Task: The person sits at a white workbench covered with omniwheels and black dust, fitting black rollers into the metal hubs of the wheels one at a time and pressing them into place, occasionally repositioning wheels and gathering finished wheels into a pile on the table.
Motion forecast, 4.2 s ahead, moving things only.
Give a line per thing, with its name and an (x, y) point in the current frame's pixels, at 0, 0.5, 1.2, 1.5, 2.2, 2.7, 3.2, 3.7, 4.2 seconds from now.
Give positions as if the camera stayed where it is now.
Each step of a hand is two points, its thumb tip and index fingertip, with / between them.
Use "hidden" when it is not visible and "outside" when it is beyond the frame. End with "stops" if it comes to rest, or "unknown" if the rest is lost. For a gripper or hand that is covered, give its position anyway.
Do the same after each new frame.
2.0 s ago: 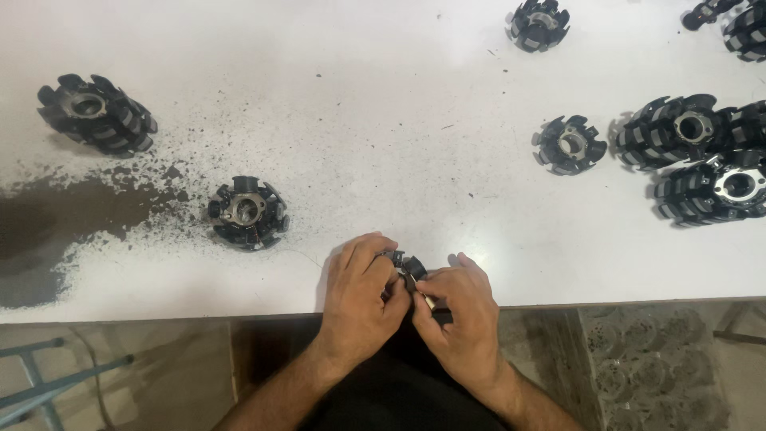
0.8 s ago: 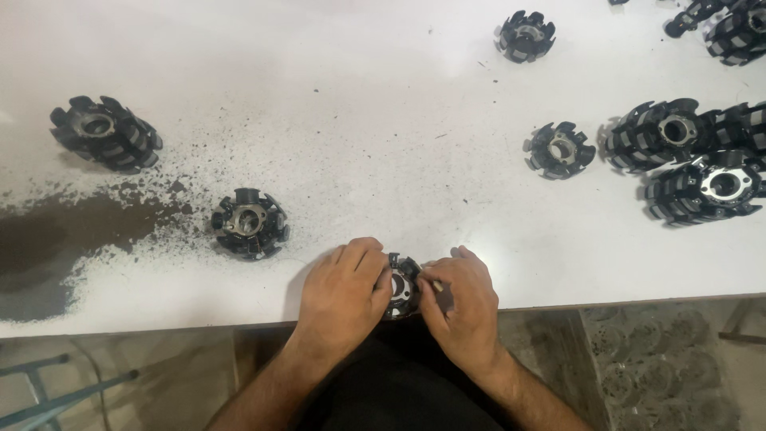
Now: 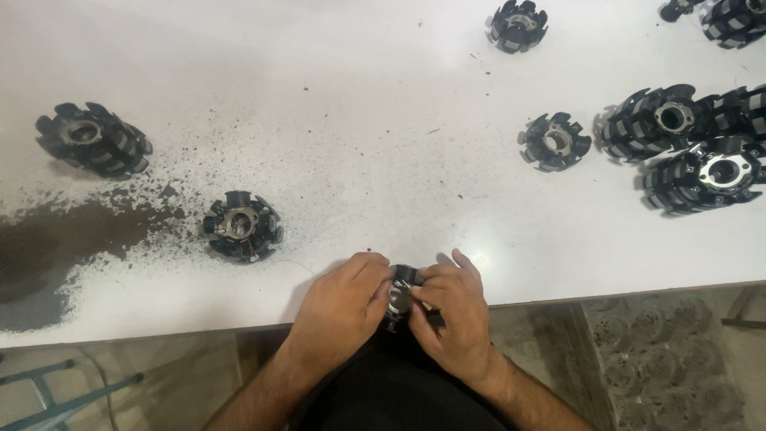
small blade with cream handle: (421, 303) (408, 294) (495, 231) (479, 251) (418, 299) (416, 300) (415, 300) (425, 295) (422, 282)
black wheel with metal hub: (397, 297) (392, 295) (488, 143) stops
black wheel with metal hub: (238, 223) (238, 223) (244, 221) (345, 274) (389, 284) (384, 285) stops
left hand: (387, 286)/(386, 271) (383, 298)/(383, 282) (280, 229)/(202, 173) (367, 304)/(350, 213) (385, 292)/(380, 278) (392, 291)/(385, 283) (385, 285)/(380, 284) (364, 282)/(352, 272) (377, 282)/(369, 268)
right hand: (410, 302)/(417, 292) (407, 307)/(412, 298) (496, 239)/(506, 232) (478, 260)/(488, 251) (410, 302)/(414, 290) (407, 299)/(409, 289) (405, 301)/(408, 289) (416, 294)/(421, 285) (410, 280)/(414, 272)

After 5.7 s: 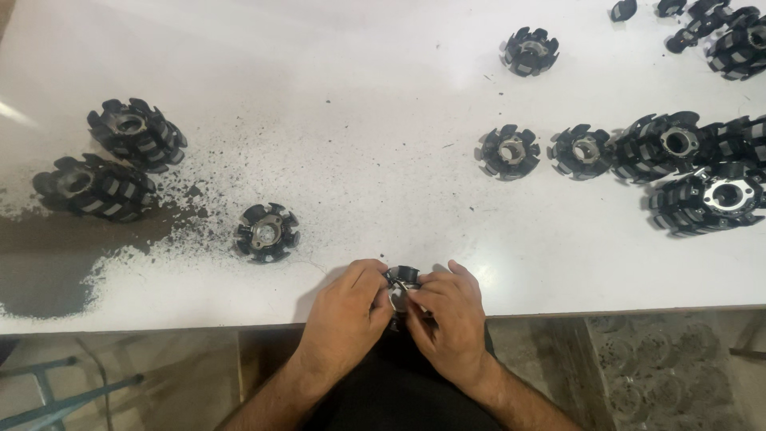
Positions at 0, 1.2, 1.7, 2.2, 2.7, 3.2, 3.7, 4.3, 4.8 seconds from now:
small blade with cream handle: (410, 296) (420, 295) (415, 294) (411, 310) (408, 309) (411, 312) (411, 313) (423, 301) (414, 294)
black wheel with metal hub: (399, 296) (469, 195) stops
black wheel with metal hub: (267, 232) (376, 297) (373, 297) (377, 293) (378, 294) (379, 292) (381, 293) (373, 296) (375, 297)
left hand: (385, 292)/(380, 284) (392, 314)/(375, 289) (364, 328)/(357, 308) (382, 304)/(375, 288) (389, 304)/(383, 293) (384, 295)/(375, 299) (383, 295)/(376, 297) (358, 286)/(346, 281) (375, 289)/(369, 275)

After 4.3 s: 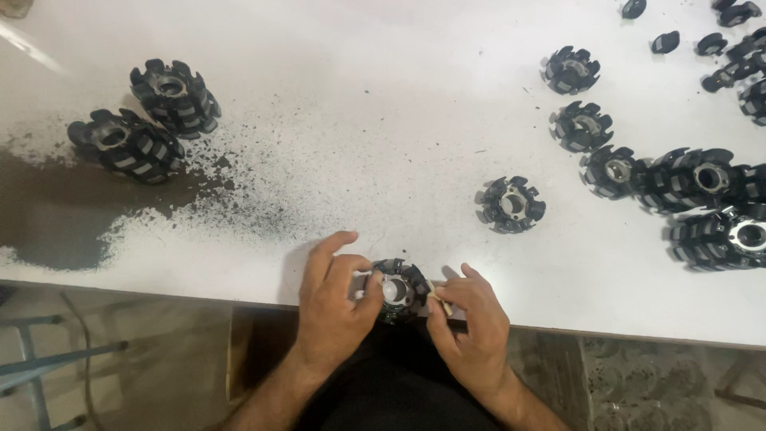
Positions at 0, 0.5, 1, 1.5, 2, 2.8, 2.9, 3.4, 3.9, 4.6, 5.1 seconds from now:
small blade with cream handle: (442, 300) (433, 293) (436, 288) (421, 290) (413, 294) (519, 224) (518, 225) (365, 333) (498, 280) (449, 311) (450, 311)
black wheel with metal hub: (395, 290) (394, 291) (398, 289) (402, 293) (402, 293) (502, 230) (503, 229) stops
black wheel with metal hub: (110, 138) (110, 138) (110, 138) (110, 138) (110, 138) (126, 142) (155, 155) (274, 233) (388, 283) (421, 288) (421, 291)
black wheel with metal hub: hidden hidden hidden hidden hidden (150, 160) (178, 171) (290, 243) (277, 240) stops
black wheel with metal hub: hidden hidden hidden hidden hidden (166, 170) (193, 183) hidden hidden hidden hidden
left hand: (379, 278)/(368, 271) (393, 283)/(390, 269) (386, 288)/(391, 276) (391, 283)/(389, 273) (381, 290)/(381, 279) (172, 134)/(101, 109) (201, 168)/(149, 119) (314, 257)/(253, 175) (409, 324)/(401, 226) (423, 299)/(418, 284) (425, 307)/(425, 294)
right hand: (429, 298)/(437, 289) (421, 288)/(428, 281) (421, 286)/(426, 276) (414, 303)/(420, 290) (408, 304)/(414, 294) (510, 228)/(521, 222) (512, 227)/(523, 225) (360, 345)/(360, 329) (499, 294)/(509, 279) (439, 312)/(450, 298) (436, 306)/(445, 295)

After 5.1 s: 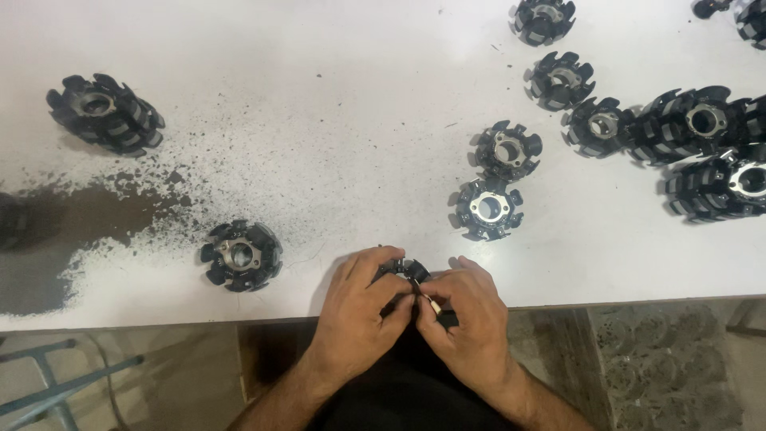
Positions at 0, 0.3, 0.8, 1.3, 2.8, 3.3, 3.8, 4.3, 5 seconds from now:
small blade with cream handle: (433, 304) (432, 302) (428, 300) (439, 289) (426, 301) (418, 275) (506, 216) (449, 289) (417, 298)
black wheel with metal hub: (400, 287) (401, 283) (400, 283) (398, 287) (404, 286) (408, 282) (489, 204) stops
black wheel with metal hub: (241, 255) (241, 255) (241, 255) (241, 255) (241, 255) (241, 255) (259, 253) (381, 280) (385, 282)
left hand: (408, 302)/(406, 288) (405, 287)/(397, 285) (402, 286)/(398, 284) (400, 281)/(388, 265) (384, 282)/(383, 270) (392, 297)/(393, 282) (306, 273)/(247, 195) (403, 296)/(395, 264) (389, 293)/(384, 281)
right hand: (419, 300)/(425, 288) (421, 300)/(428, 287) (419, 300)/(424, 292) (428, 280)/(436, 268) (414, 296)/(421, 287) (420, 284)/(423, 276) (501, 218)/(510, 207) (449, 297)/(459, 288) (406, 294)/(409, 284)

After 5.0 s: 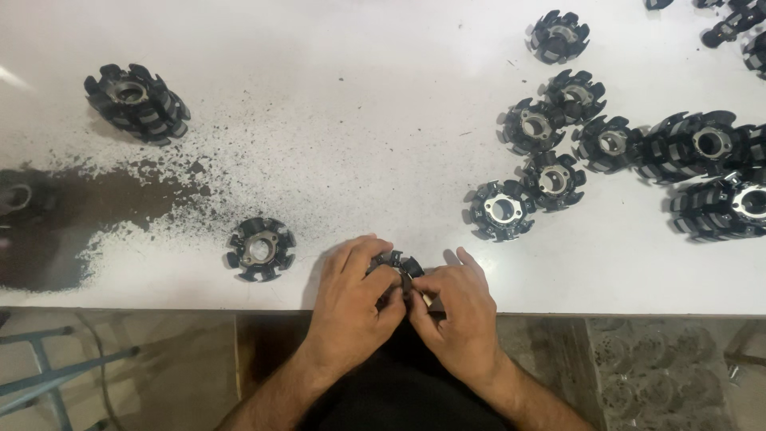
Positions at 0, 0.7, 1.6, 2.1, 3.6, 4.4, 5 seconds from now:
small blade with cream handle: (425, 298) (429, 300) (424, 297) (426, 299) (427, 294) (438, 292) (432, 281)
left hand: (398, 292)/(394, 279) (394, 283)/(390, 281) (401, 285)/(396, 278) (394, 285)/(387, 282) (398, 281)/(393, 276) (373, 280)/(362, 272) (387, 277)/(382, 257)
right hand: (414, 294)/(419, 283) (417, 296)/(423, 284) (413, 296)/(416, 281) (415, 297)/(420, 286) (415, 294)/(420, 281) (426, 284)/(432, 277) (418, 277)/(424, 268)

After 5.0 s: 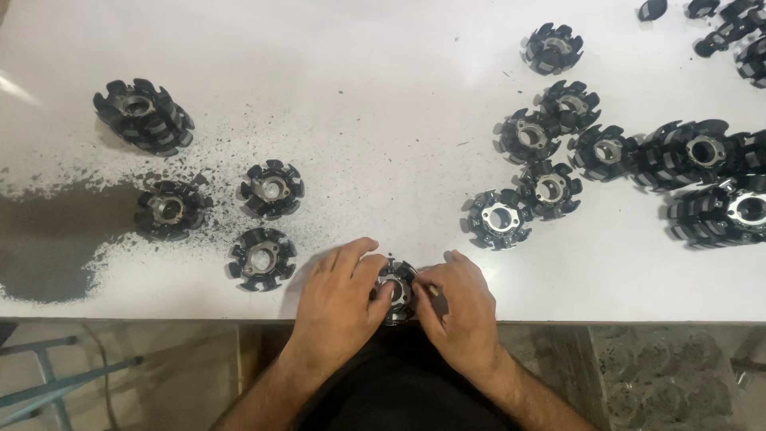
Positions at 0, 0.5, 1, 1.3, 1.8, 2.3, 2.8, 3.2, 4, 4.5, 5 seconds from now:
small blade with cream handle: (431, 290) (429, 295) (421, 302) (416, 304) (416, 301) (477, 233) (476, 273) (443, 301) (430, 313) (432, 310) (428, 306)
black wheel with metal hub: (390, 291) (393, 294) (396, 295) (397, 295) (397, 294) (438, 222) (434, 200) stops
black wheel with metal hub: (262, 259) (262, 259) (262, 259) (262, 259) (262, 259) (262, 259) (400, 302) (404, 295) (400, 293) stops
left hand: (386, 286)/(381, 266) (391, 284)/(391, 271) (382, 288)/(381, 279) (379, 295)/(376, 287) (380, 294)/(377, 286) (319, 275)/(263, 234) (409, 340)/(434, 254) (410, 308)/(404, 284) (405, 305)/(400, 293) (399, 294)/(390, 295) (397, 289)/(385, 286)
right hand: (417, 286)/(422, 276) (417, 294)/(420, 283) (411, 305)/(413, 291) (409, 304)/(411, 296) (408, 301)/(412, 293) (465, 236)/(473, 228) (478, 285)/(488, 276) (443, 308)/(449, 296) (421, 312)/(425, 297) (421, 310)/(426, 298) (420, 304)/(424, 295)

